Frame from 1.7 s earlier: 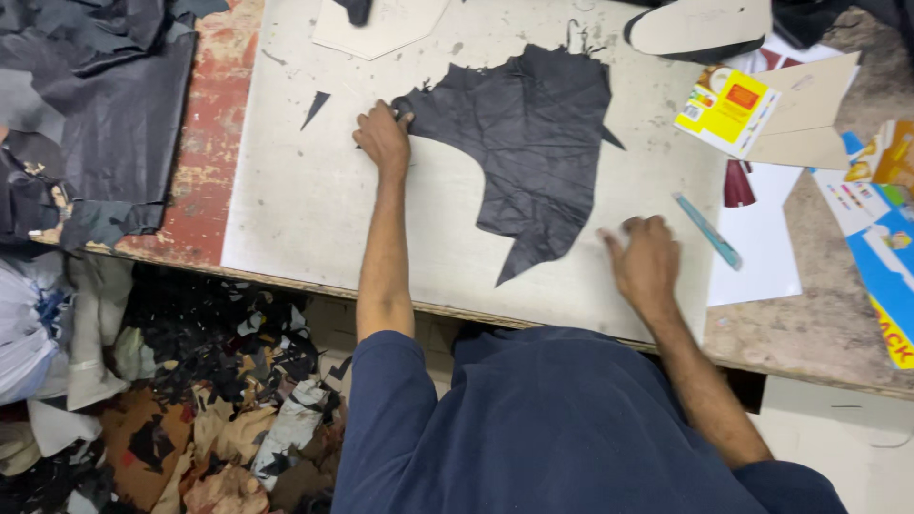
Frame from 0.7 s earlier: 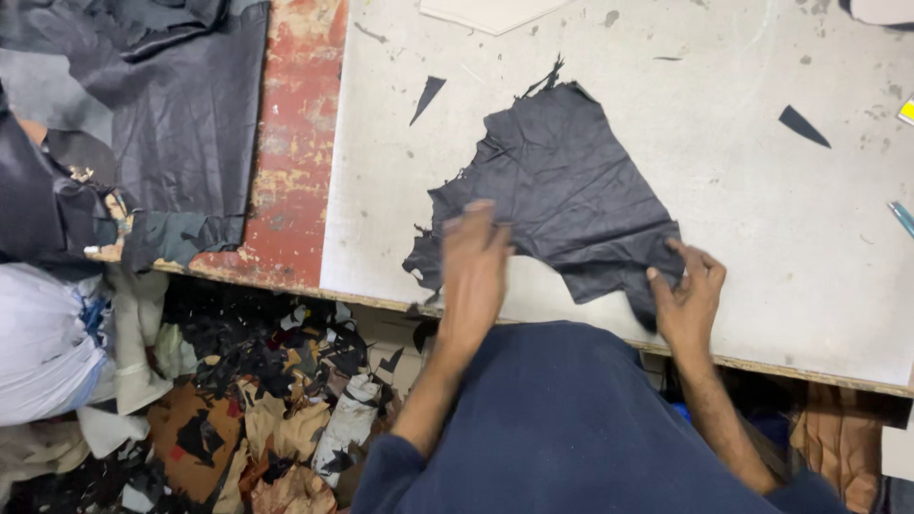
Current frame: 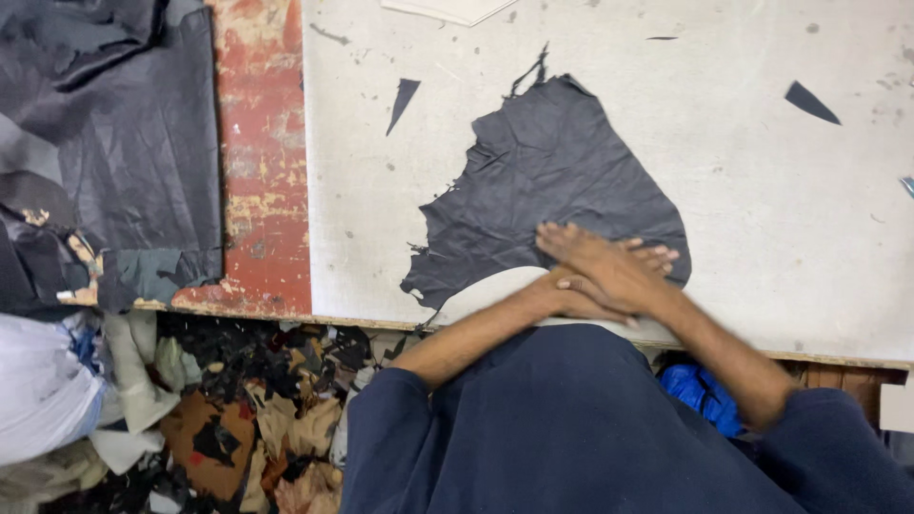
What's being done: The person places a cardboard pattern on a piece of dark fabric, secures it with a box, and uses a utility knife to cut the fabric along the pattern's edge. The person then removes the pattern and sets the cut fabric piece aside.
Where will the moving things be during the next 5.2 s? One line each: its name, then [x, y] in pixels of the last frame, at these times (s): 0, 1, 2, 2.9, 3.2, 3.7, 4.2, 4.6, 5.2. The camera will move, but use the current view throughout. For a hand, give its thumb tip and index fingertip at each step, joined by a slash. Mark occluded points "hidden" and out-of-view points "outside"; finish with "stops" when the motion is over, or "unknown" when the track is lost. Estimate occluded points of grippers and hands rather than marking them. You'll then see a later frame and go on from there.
ragged dark leather piece: [550, 193] [480, 208] stops
cream cardboard pattern: [450, 10] [450, 10] [450, 10] [423, 11] [427, 111] [580, 197] [573, 187] [580, 193] [572, 184]
dark leather cut panel: hidden outside outside [607, 16] stops
left hand: [637, 322]/[657, 256] [595, 235]/[581, 176] [608, 250]/[636, 189] [521, 251]/[470, 213] [499, 246]/[461, 215] [527, 238]/[516, 196] [540, 252]/[515, 177] [539, 261]/[522, 193] [537, 225]/[532, 198]
right hand: [568, 272]/[552, 230] outside [638, 37]/[649, 19] outside [520, 133]/[524, 75] [643, 224]/[646, 185] [622, 243]/[636, 197] [669, 245]/[661, 227] [668, 232]/[663, 221]

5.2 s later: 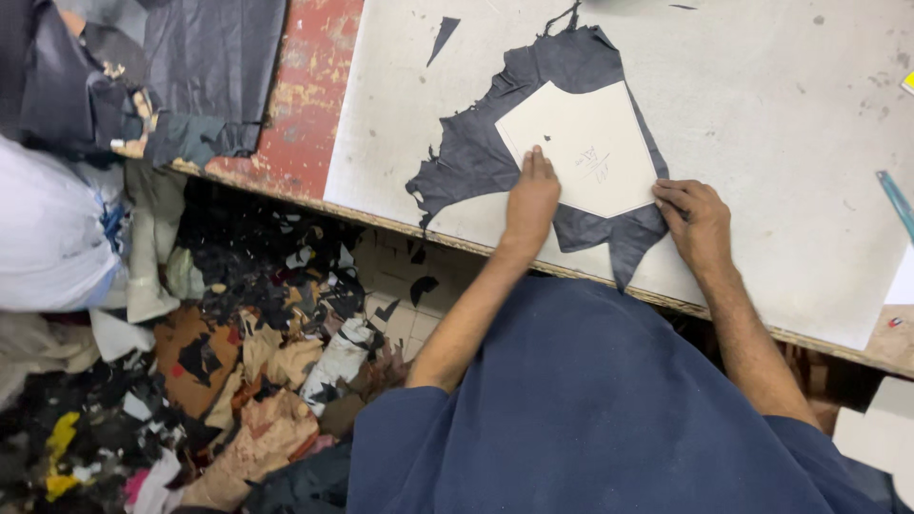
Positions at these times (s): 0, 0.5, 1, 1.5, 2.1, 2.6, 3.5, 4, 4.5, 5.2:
cream cardboard pattern: [583, 148] [581, 144] [546, 104] [582, 136] [578, 140] [578, 139] [576, 142] [581, 149] [583, 150] [580, 142]
left hand: [543, 180]/[544, 153] [550, 167]/[523, 95] [491, 116]/[482, 101] [594, 224]/[597, 233] [564, 219]/[547, 194] [560, 223]/[533, 174] [549, 223]/[530, 176] [549, 234]/[532, 184] [555, 235]/[537, 187] [591, 173]/[628, 132]
right hand: [659, 201]/[656, 189] [650, 195]/[648, 183] [640, 205]/[644, 172] [635, 176]/[654, 134] [605, 198]/[626, 149] [614, 210]/[631, 171] [624, 202]/[626, 179] [618, 230]/[628, 194] stops

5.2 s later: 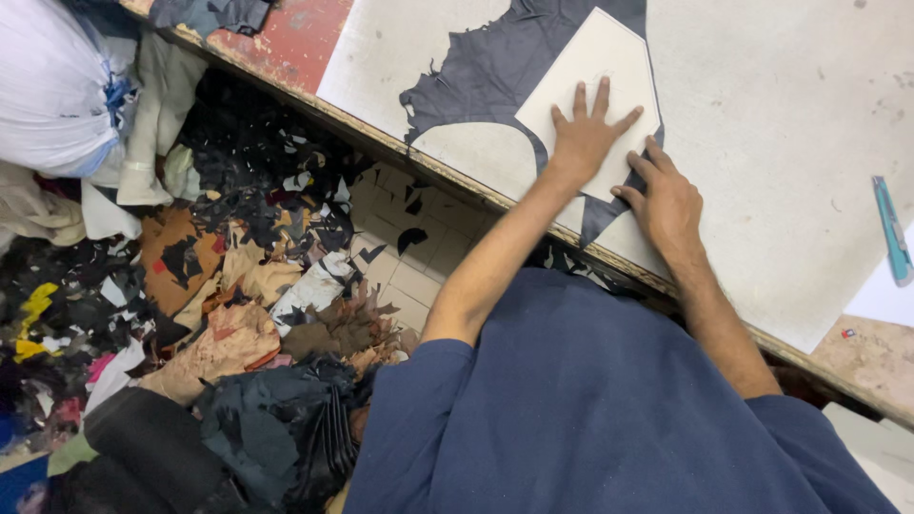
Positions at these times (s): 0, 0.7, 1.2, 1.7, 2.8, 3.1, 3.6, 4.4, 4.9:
cream cardboard pattern: [593, 100] [594, 105] [595, 105] [602, 112] [620, 128] [617, 127] [612, 110] [594, 116] [594, 103]
teal utility knife: [891, 228] [891, 228] [879, 220] [802, 201] [598, 285] [678, 293] [567, 184] [655, 216] [677, 76]
left hand: [596, 137]/[644, 101] [585, 190]/[633, 107] [588, 194]/[632, 114] [598, 197]/[642, 127] [616, 217]/[663, 143] [611, 202]/[663, 140] [564, 167]/[645, 100] [544, 159]/[637, 86] [545, 167]/[638, 99]
right hand: [613, 194]/[632, 157] [622, 210]/[626, 190] [881, 259]/[890, 240] [793, 219]/[814, 196] [590, 300]/[611, 280] [685, 294]/[691, 283] [587, 198]/[569, 180] [675, 217]/[643, 207] [675, 100]/[673, 83]

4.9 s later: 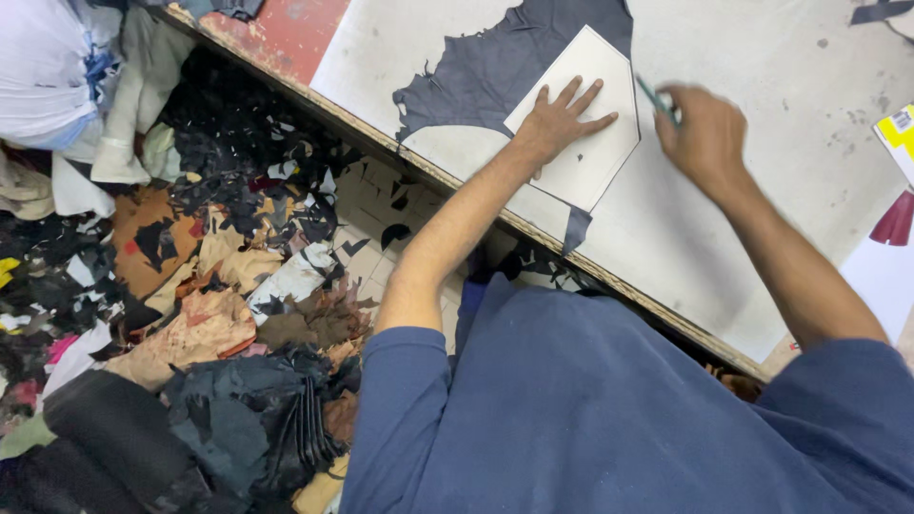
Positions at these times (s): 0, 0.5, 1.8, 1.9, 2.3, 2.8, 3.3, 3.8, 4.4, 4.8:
cream cardboard pattern: [580, 117] [589, 127] [599, 122] [600, 126] [596, 133] [595, 121] [599, 103] [605, 102] [607, 145] [603, 145]
teal utility knife: [657, 100] [609, 36] [517, 113] [519, 118] [606, 31] outside [533, 135] [542, 148] [551, 220] [539, 216]
left hand: [530, 175]/[622, 117] [532, 183]/[636, 119] [552, 182]/[618, 132] [551, 185]/[610, 135] [541, 175]/[612, 115] [561, 141]/[600, 108] [567, 95]/[553, 95] [594, 92]/[565, 96] [566, 120]/[596, 105] [560, 125]/[593, 112]
right hand: [655, 122]/[654, 105] [623, 49]/[615, 33] [556, 117]/[525, 110] [552, 124]/[524, 116] [593, 79]/[575, 77] outside [544, 150]/[532, 129] [555, 161]/[538, 140] [549, 225]/[554, 203] [535, 228]/[544, 208]

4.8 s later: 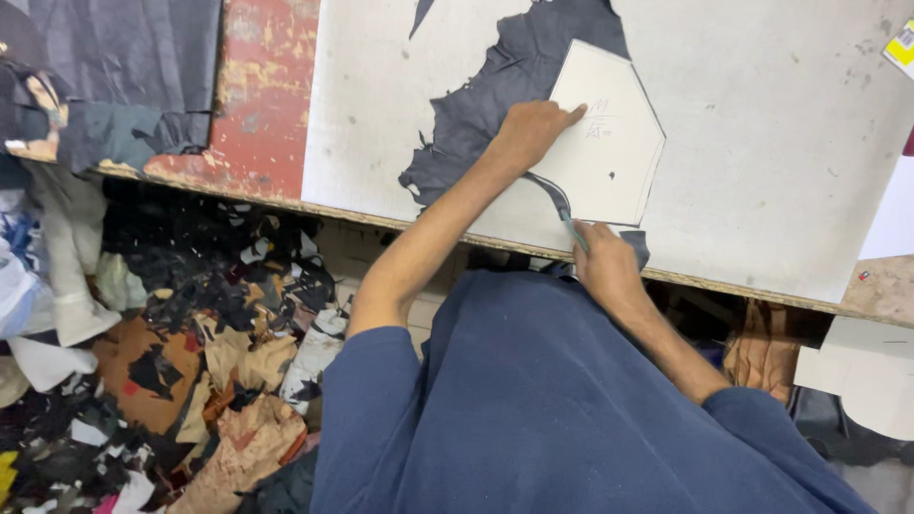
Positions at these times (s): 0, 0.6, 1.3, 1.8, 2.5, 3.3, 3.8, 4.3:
cream cardboard pattern: [603, 136] [735, 129] [755, 74] stops
teal utility knife: [577, 236] [806, 181] stops
dark leather cut panel: outside outside outside [628, 115] [604, 137] [833, 392] outside outside
left hand: [551, 129]/[582, 107] [675, 144]/[701, 97] [600, 38]/[612, 23] [587, 155]/[594, 138] [565, 186]/[563, 169] [504, 147]/[485, 103] [680, 236]/[693, 197] [797, 275]/[818, 243]
right hand: [577, 248]/[577, 225] [706, 130]/[720, 95] [720, 62]/[739, 24] [647, 130]/[638, 109] [597, 121]/[623, 92] [785, 405]/[803, 408] [892, 424]/[899, 425] outside

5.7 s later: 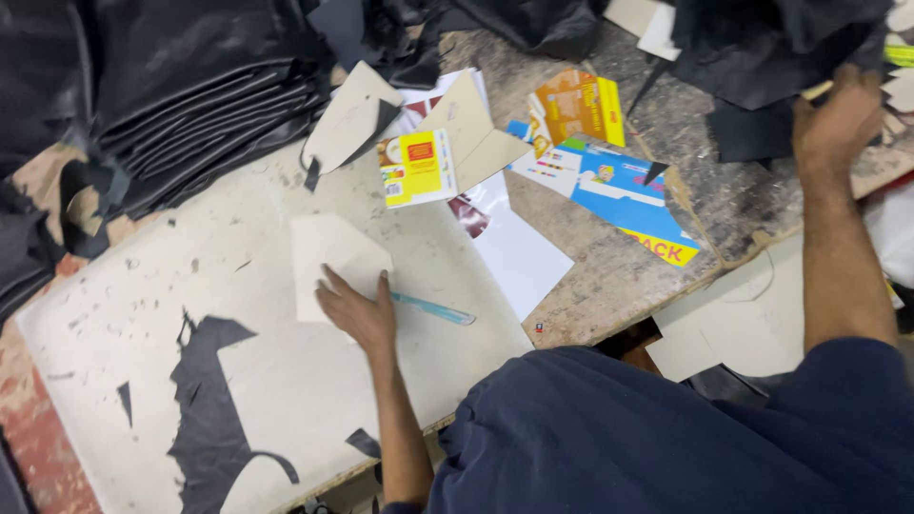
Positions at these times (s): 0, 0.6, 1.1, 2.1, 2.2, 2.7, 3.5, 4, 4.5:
ragged dark leather piece: [210, 414] [210, 414] [210, 414] [210, 414] [210, 414] [210, 414] [180, 422] [246, 453] [358, 346]
cream cardboard pattern: [340, 264] [347, 272] [347, 268] [770, 322] [768, 319] [707, 335] stops
dark leather cut panel: [771, 50] [742, 53] [742, 53] hidden hidden hidden hidden hidden hidden
left hand: [386, 276]/[328, 268] [361, 283]/[281, 275] [348, 283]/[291, 284] [547, 355]/[541, 314] [531, 361]/[523, 321] [235, 419]/[194, 423] [175, 472]/[177, 472] [154, 423]/[144, 412] [279, 348]/[250, 342]
right hand: [801, 109]/[833, 85] [801, 85]/[824, 67] [753, 65]/[768, 45] [746, 338]/[802, 354] [708, 333]/[777, 350] [442, 338]/[430, 330] [202, 368]/[206, 362] [355, 478]/[359, 479] [431, 312]/[442, 308]

